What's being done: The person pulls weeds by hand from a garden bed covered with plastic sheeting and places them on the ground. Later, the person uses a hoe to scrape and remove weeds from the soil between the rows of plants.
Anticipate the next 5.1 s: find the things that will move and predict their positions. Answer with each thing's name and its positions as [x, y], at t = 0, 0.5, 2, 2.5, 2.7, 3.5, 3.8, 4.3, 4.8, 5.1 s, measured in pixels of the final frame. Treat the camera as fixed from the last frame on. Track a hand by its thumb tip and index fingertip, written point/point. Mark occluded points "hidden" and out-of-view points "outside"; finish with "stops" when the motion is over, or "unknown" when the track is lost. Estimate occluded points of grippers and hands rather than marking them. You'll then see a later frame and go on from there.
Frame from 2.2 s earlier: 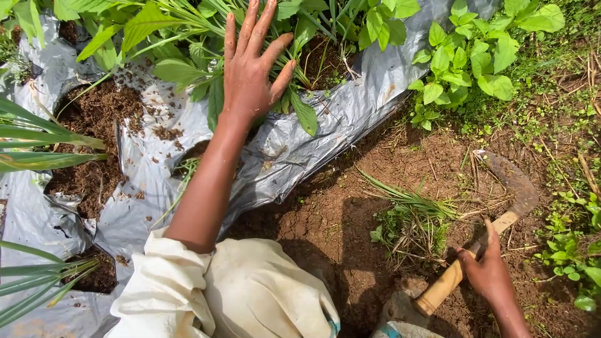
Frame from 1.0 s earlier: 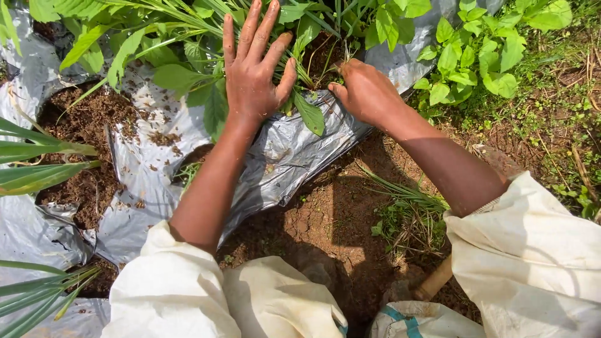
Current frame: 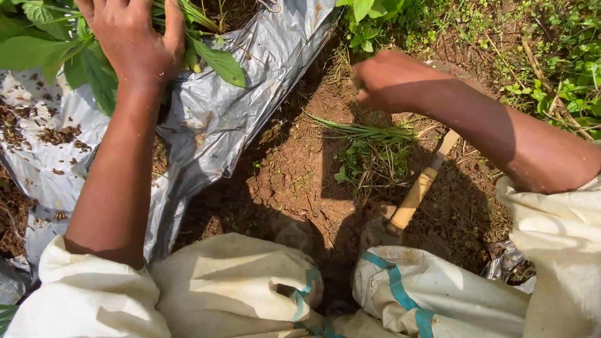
right hand: [360, 101]/[368, 99] [325, 124]/[319, 104] outside outside [233, 3]/[237, 18] [357, 117]/[347, 103] [292, 9]/outside outside outside outside

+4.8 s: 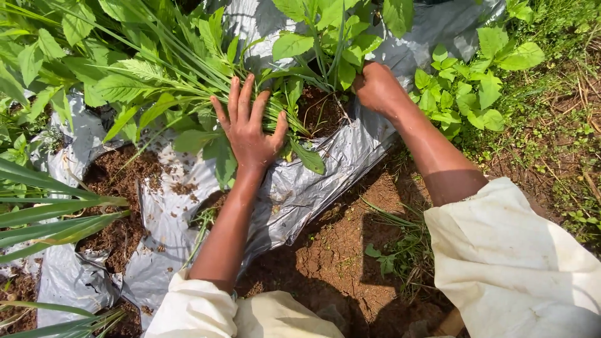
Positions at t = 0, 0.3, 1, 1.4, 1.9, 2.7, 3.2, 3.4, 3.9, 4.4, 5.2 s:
small leafy weed: [355, 58] [354, 59] [379, 76] [398, 155] [371, 249] [371, 249] [371, 249] [371, 249] hidden hidden hidden
long-stemmed broadleaf weed: hidden hidden [335, 30] [335, 30] [335, 30] [322, 38] [348, 45] [405, 64] [388, 242] [389, 249] [389, 249]
right hand: [355, 83]/[349, 82] [356, 85]/[356, 99] [382, 89]/[398, 107] [410, 173]/[425, 191] [401, 169]/[398, 155] [331, 54]/[330, 64] [358, 76]/[369, 94] [408, 80]/[412, 104] [436, 236]/[439, 235] [400, 190]/[392, 174] [340, 107]/[351, 73]

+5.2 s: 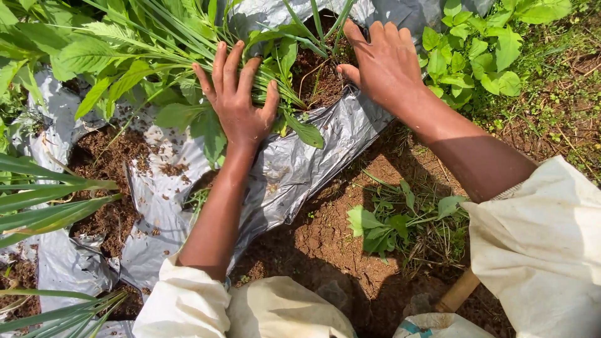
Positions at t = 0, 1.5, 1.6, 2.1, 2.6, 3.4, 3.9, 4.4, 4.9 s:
clump of long grass: [188, 58] [188, 58] [188, 58] [188, 58] [188, 58] [293, 61] [281, 67] [287, 53] [278, 63]
left hand: [273, 79]/[260, 61] [271, 80]/[261, 62] [271, 79]/[261, 62] [270, 91]/[261, 58] [260, 102]/[248, 57] [274, 91]/[267, 59] [259, 79]/[251, 27] [272, 68]/[244, 32] [284, 91]/[205, 17]
right hand: [339, 70]/[350, 29] [412, 184]/[412, 173] [404, 171]/[398, 149] [325, 131]/[322, 112] [286, 101]/[294, 89] [298, 96]/[297, 98] [275, 102]/[281, 76] [295, 88]/[305, 104] [284, 101]/[273, 89]

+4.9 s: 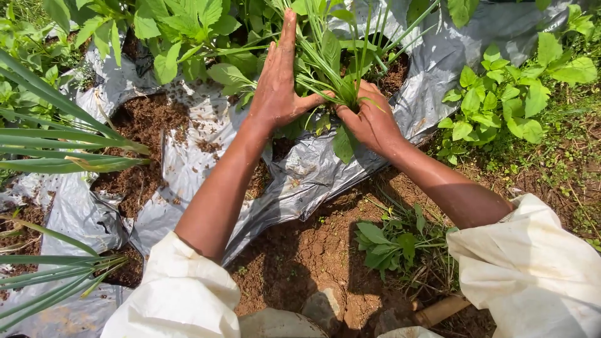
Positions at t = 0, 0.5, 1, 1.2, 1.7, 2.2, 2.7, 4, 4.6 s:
clump of long grass: [340, 70] [335, 63] [319, 56] [320, 61] [319, 70] [376, 110] [385, 257] [414, 275] [414, 275]
large thick-stemmed weed: hidden [265, 12] [265, 12] [265, 12] [265, 12] [265, 12] [265, 12] [318, 61] [323, 75]
left hand: [339, 96]/[292, 19] [327, 103]/[282, 37] [324, 103]/[305, 48] [320, 104]/[304, 52] [318, 106]/[303, 55] [323, 103]/[306, 55] [307, 97]/[290, 48] [324, 106]/[295, 49] [324, 113]/[307, 62]
right hand: [337, 105]/[328, 93] [339, 89]/[340, 109] [334, 93]/[340, 112] [337, 109]/[332, 119] [341, 119]/[329, 123] [406, 151]/[385, 152] [422, 264]/[425, 235] [325, 77]/[325, 98] [333, 100]/[351, 123]

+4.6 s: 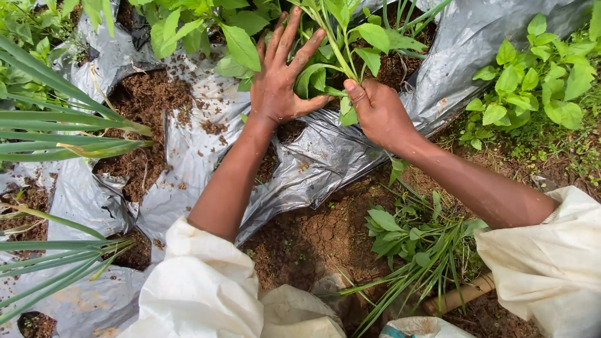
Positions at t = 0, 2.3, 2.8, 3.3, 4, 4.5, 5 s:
large thick-stemmed weed: [340, 52] hidden [546, 78] [438, 161] [393, 215] stops
bushy broadleaf weed: hidden [319, 36] [319, 36] [319, 36] [319, 36] [299, 27] [288, 24]
left hand: [336, 93]/[320, 35] [332, 80]/[310, 20] [333, 80]/[310, 25] [333, 78]/[310, 27] [303, 49]/[276, 10] [290, 101]/[283, 97] [288, 84]/[271, 50]

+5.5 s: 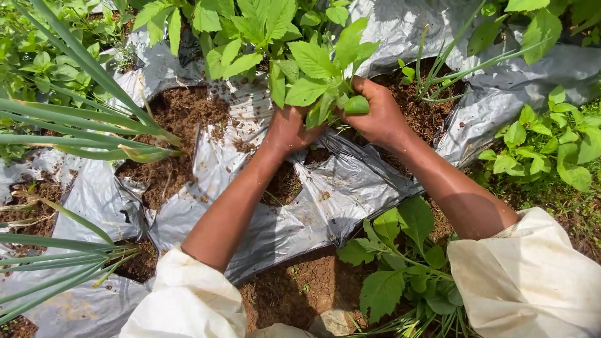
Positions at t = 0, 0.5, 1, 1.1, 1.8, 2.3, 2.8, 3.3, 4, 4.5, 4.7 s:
bushy broadleaf weed: [329, 75] [368, 71] [376, 73] [378, 73] [551, 131] [525, 190] [485, 179] [487, 177] [434, 236] [414, 250] [414, 250]
left hand: [333, 117]/[317, 83] [325, 120]/[330, 97] [341, 142]/[331, 91] [340, 142]/[333, 91] [346, 142]/[336, 95] [346, 125]/[335, 95] [342, 120]/[336, 97] stops
right hand: [335, 108]/[338, 98] [357, 95]/[354, 110] [361, 102]/[356, 116] [364, 102]/[354, 108] [526, 174]/[515, 180] [535, 228]/[566, 257] [507, 208]/[520, 222] [520, 221]/[527, 227] [457, 248]/[447, 213] [442, 196]/[440, 164] [413, 157]/[408, 125]

